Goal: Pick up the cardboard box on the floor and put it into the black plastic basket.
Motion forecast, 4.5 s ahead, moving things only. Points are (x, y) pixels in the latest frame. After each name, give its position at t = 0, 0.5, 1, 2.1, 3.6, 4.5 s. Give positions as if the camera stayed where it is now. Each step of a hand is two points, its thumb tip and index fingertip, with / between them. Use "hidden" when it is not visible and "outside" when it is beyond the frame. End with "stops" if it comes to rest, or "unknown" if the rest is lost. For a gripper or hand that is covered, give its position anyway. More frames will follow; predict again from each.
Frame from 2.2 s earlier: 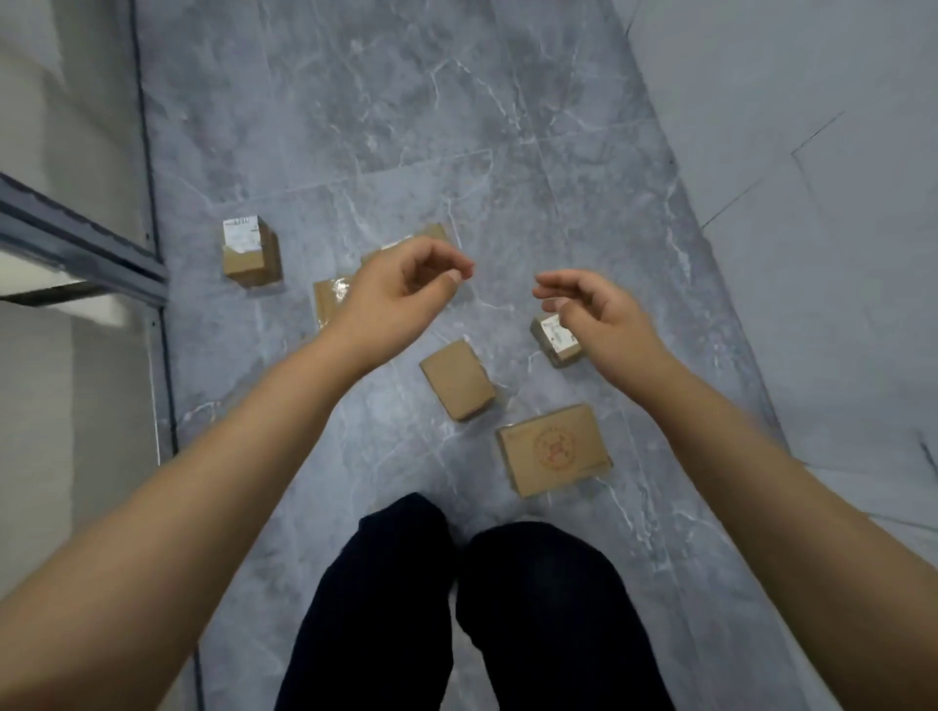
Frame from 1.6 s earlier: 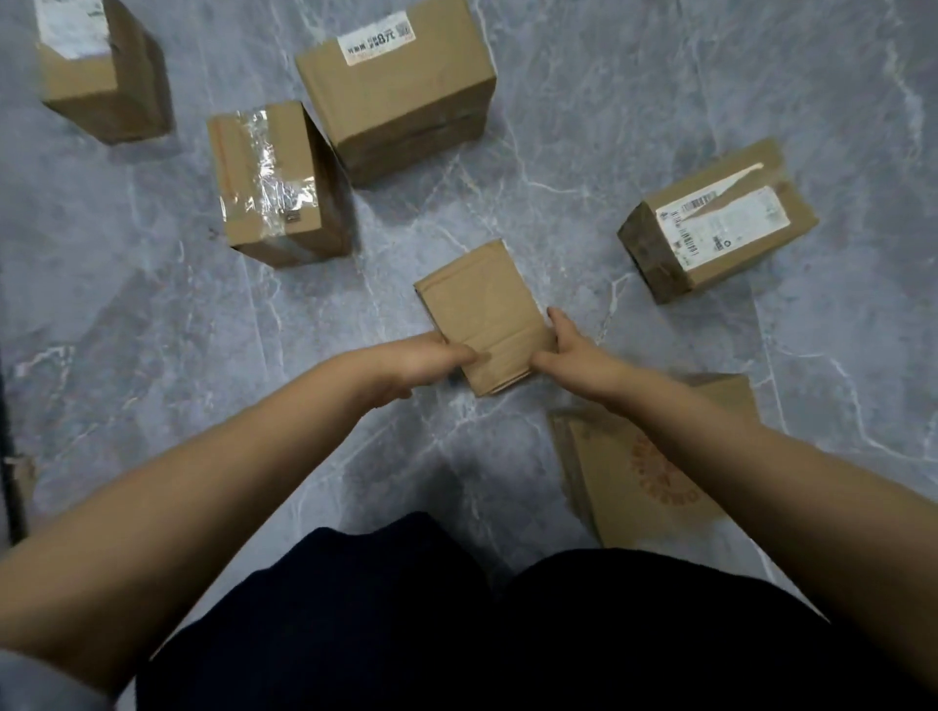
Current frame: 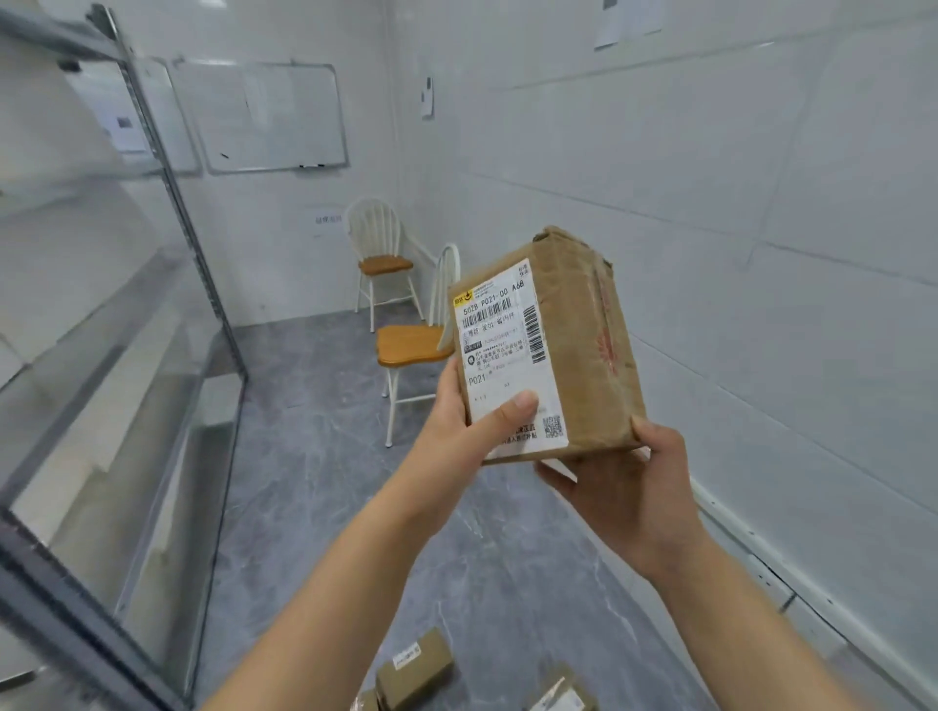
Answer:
cardboard box with large yellow-cornered label: (545, 349) (661, 352) (832, 361) hidden hidden hidden
left hand: (541, 404)/(499, 343) (653, 390)/(626, 325) (772, 379)/(782, 338) unknown
right hand: (609, 421)/(551, 380) (699, 426)/(717, 346) (836, 425)/(902, 375) unknown

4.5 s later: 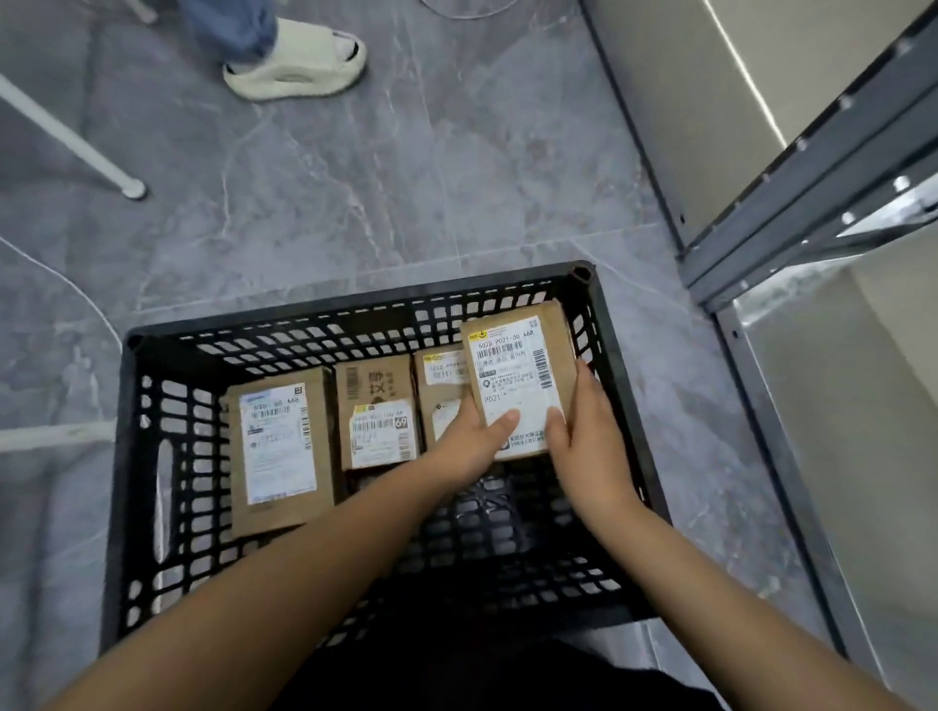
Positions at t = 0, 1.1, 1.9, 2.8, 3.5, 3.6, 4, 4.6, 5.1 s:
cardboard box with large yellow-cornered label: (520, 378) (400, 550) (408, 531) (393, 554) (393, 554) (393, 554) hidden hidden hidden
left hand: (515, 408)/(491, 376) (384, 531)/(414, 486) (356, 518)/(372, 475) (144, 261)/(181, 244) unknown
right hand: (552, 407)/(571, 354) (439, 552)/(456, 515) (448, 514)/(454, 488) (378, 331)/(396, 296) unknown

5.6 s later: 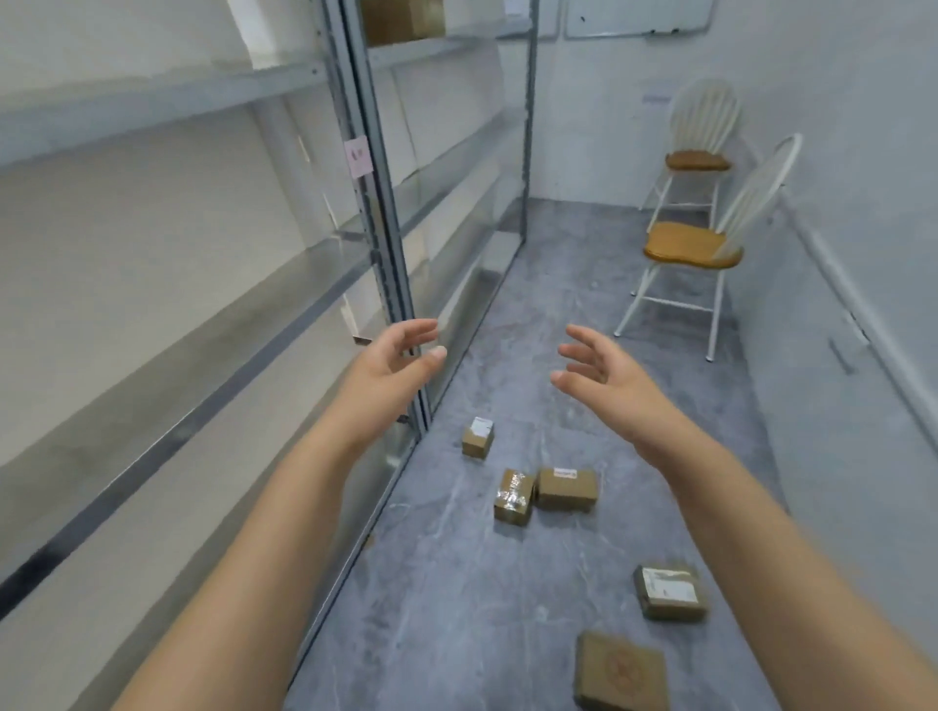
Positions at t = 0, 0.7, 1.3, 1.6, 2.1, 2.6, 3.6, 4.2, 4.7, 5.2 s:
cardboard box with shiny clear tape: (514, 495) (514, 495) (514, 495) (514, 495) (514, 495) (525, 461) (645, 166) (690, 154) (824, 150) (892, 242)
left hand: (443, 349)/(443, 323) (486, 337)/(495, 328) (537, 325)/(542, 319) (533, 371)/(539, 366) (511, 471)/(504, 464) (515, 441)/(516, 441) (617, 150)/(614, 171) (670, 135)/(689, 120) (757, 130)/(784, 145) (868, 192)/(915, 239)
right hand: (554, 365)/(568, 322) (578, 376)/(589, 359) (581, 348)/(582, 344) (570, 401)/(570, 399) (535, 496)/(534, 492) (525, 466)/(526, 463) (658, 149)/(647, 160) (714, 144)/(740, 131) (808, 160)/(856, 157) (860, 211)/outside

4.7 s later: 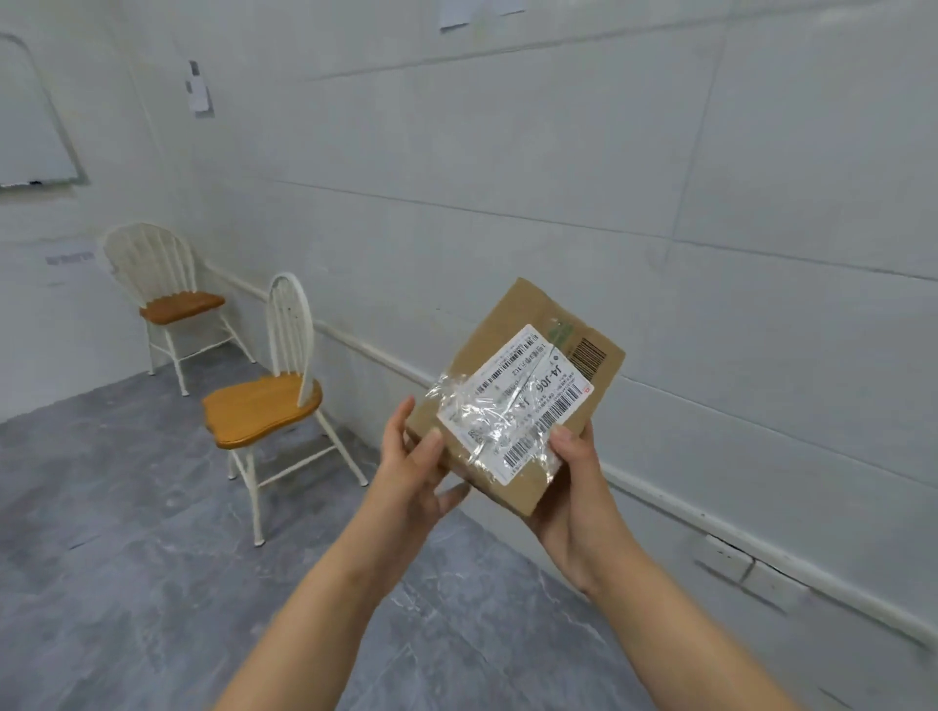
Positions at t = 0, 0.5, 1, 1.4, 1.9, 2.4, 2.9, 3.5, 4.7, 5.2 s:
cardboard box with shiny clear tape: (514, 399) (722, 510) hidden hidden hidden hidden hidden hidden hidden hidden
left hand: (457, 440)/(436, 391) (644, 457)/(658, 451) outside unknown
right hand: (534, 435)/(539, 387) (867, 611)/(872, 541) unknown

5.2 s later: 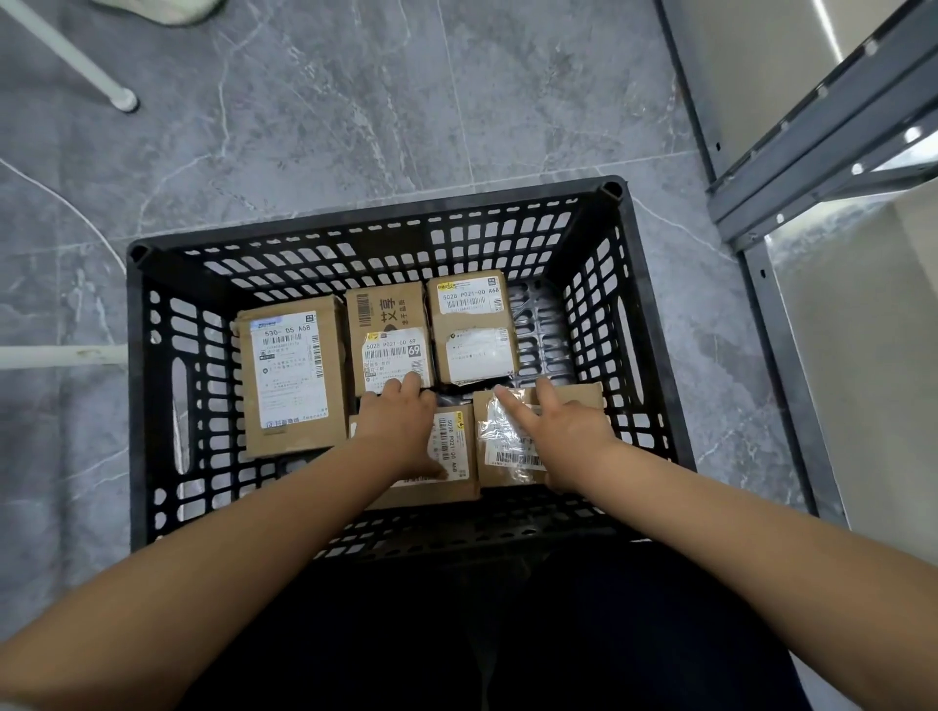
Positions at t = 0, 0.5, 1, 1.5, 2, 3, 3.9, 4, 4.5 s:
cardboard box with large yellow-cornered label: (416, 456) (389, 471) (389, 471) hidden hidden hidden hidden hidden hidden
cardboard box with shiny clear tape: (535, 434) (557, 438) (557, 438) (557, 438) (557, 438) hidden hidden hidden hidden
left hand: (449, 468)/(424, 399) (387, 249)/(356, 226) unknown
right hand: (554, 462)/(496, 377) (585, 300)/(576, 172) unknown

